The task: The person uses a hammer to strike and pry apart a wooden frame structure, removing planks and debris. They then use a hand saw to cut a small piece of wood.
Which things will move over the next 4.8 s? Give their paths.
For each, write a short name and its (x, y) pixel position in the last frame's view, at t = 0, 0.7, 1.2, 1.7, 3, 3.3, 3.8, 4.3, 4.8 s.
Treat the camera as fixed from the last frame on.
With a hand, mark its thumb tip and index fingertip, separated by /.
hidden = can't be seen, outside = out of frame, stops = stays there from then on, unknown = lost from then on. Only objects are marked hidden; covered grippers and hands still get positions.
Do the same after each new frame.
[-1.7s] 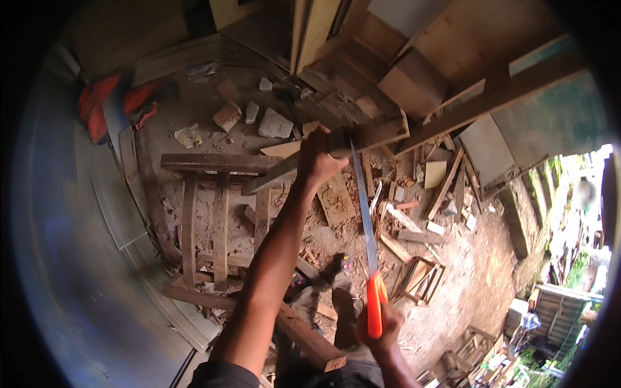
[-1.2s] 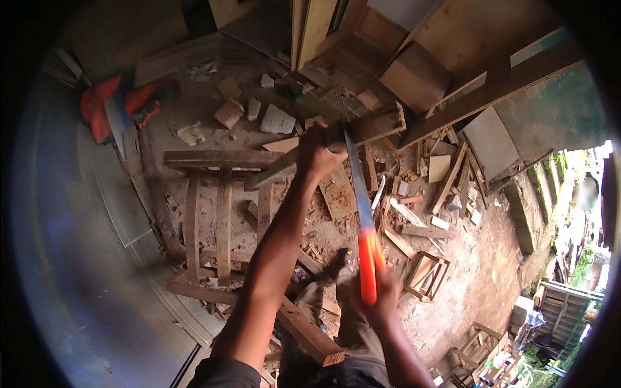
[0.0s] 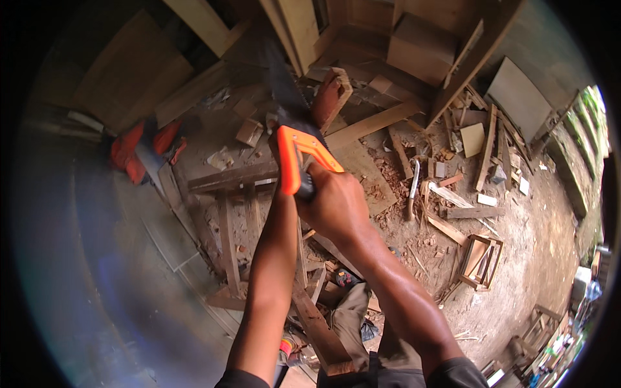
hand saw with orange handle: (296, 121) (374, 232) (393, 229) (387, 210) (325, 177) (324, 161) (388, 200) (354, 192) (343, 197)
wooden frame structure: (252, 213) (246, 216) (276, 206) (257, 220) (260, 198) (256, 192) (346, 217) (320, 166) (320, 163)
left hand: (275, 130)/(286, 135) (289, 124)/(301, 131) (288, 121)/(301, 126) (288, 122)/(299, 125) (272, 131)/(279, 129) (275, 134)/(281, 128) (269, 68)/(279, 68) (341, 37)/(329, 63) (341, 35)/(327, 63)
right hand: (301, 198)/(310, 188) (386, 299)/(391, 293) (407, 295)/(418, 298) (408, 273)/(416, 273) (360, 252)/(363, 232) (346, 247)/(353, 228) (412, 255)/(412, 270) (382, 256)/(383, 272) (375, 263)/(377, 278)

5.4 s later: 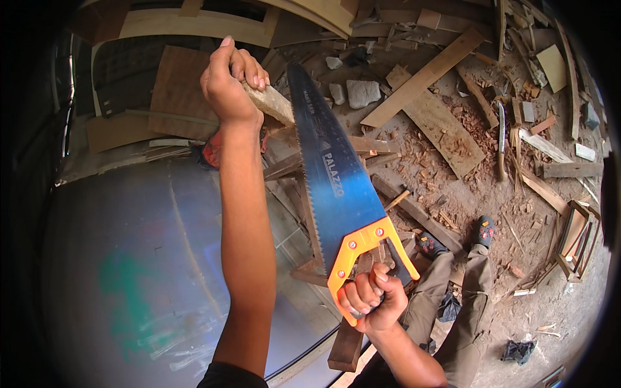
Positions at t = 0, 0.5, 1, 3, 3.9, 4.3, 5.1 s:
hand saw with orange handle: (340, 192) (341, 179) (334, 169) (343, 192) (334, 164) (335, 152) (343, 178)
wooden frame structure: (285, 167) (291, 167) (289, 163) (295, 166) (289, 153) (287, 144) (285, 133)
left hand: (226, 41)/(232, 75) (226, 42)/(232, 78) (221, 46)/(228, 81) (212, 52)/(218, 84) (212, 46)/(221, 76) stops
right hand: (381, 273)/(381, 292) (384, 259)/(385, 276) (376, 236)/(379, 256) (377, 273)/(381, 286) (371, 242)/(375, 260) (375, 224)/(378, 246) (405, 262)/(404, 275)

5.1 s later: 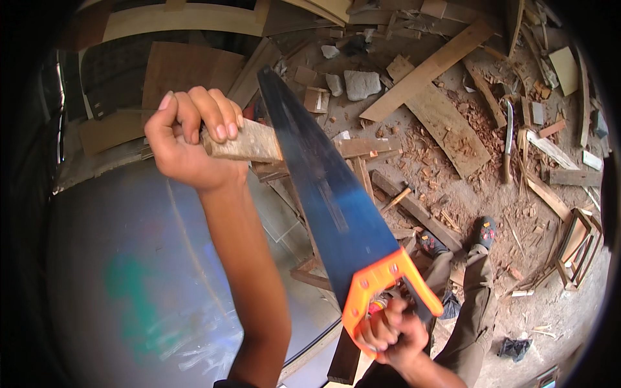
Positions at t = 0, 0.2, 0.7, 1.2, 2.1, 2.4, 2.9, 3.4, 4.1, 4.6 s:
hand saw with orange handle: (339, 221) (320, 163) (331, 217) (327, 202) (320, 157) (335, 220) (317, 158) (315, 121) (326, 195) (326, 149)
wooden frame structure: (274, 170) (274, 169) (271, 162) (264, 146) (268, 163) (268, 175) (273, 170) (271, 174) (264, 177) (285, 193)
left hand: (164, 93)/(184, 134) (170, 97)/(188, 134) (162, 103)/(183, 138) (166, 97)/(184, 132) (169, 103)/(192, 137) (167, 105)/(189, 140) (169, 104)/(191, 137) (173, 99)/(194, 132) (167, 92)/(189, 122) (176, 96)/(194, 129)
right hand: (398, 314)/(396, 323) (358, 242)/(362, 264) (377, 305)/(371, 315) (377, 289)/(376, 305) (361, 250)/(361, 267) (380, 302)/(380, 317) (361, 234)/(362, 261) (348, 197)/(353, 227) (366, 269)/(371, 288) (363, 219)/(368, 248)

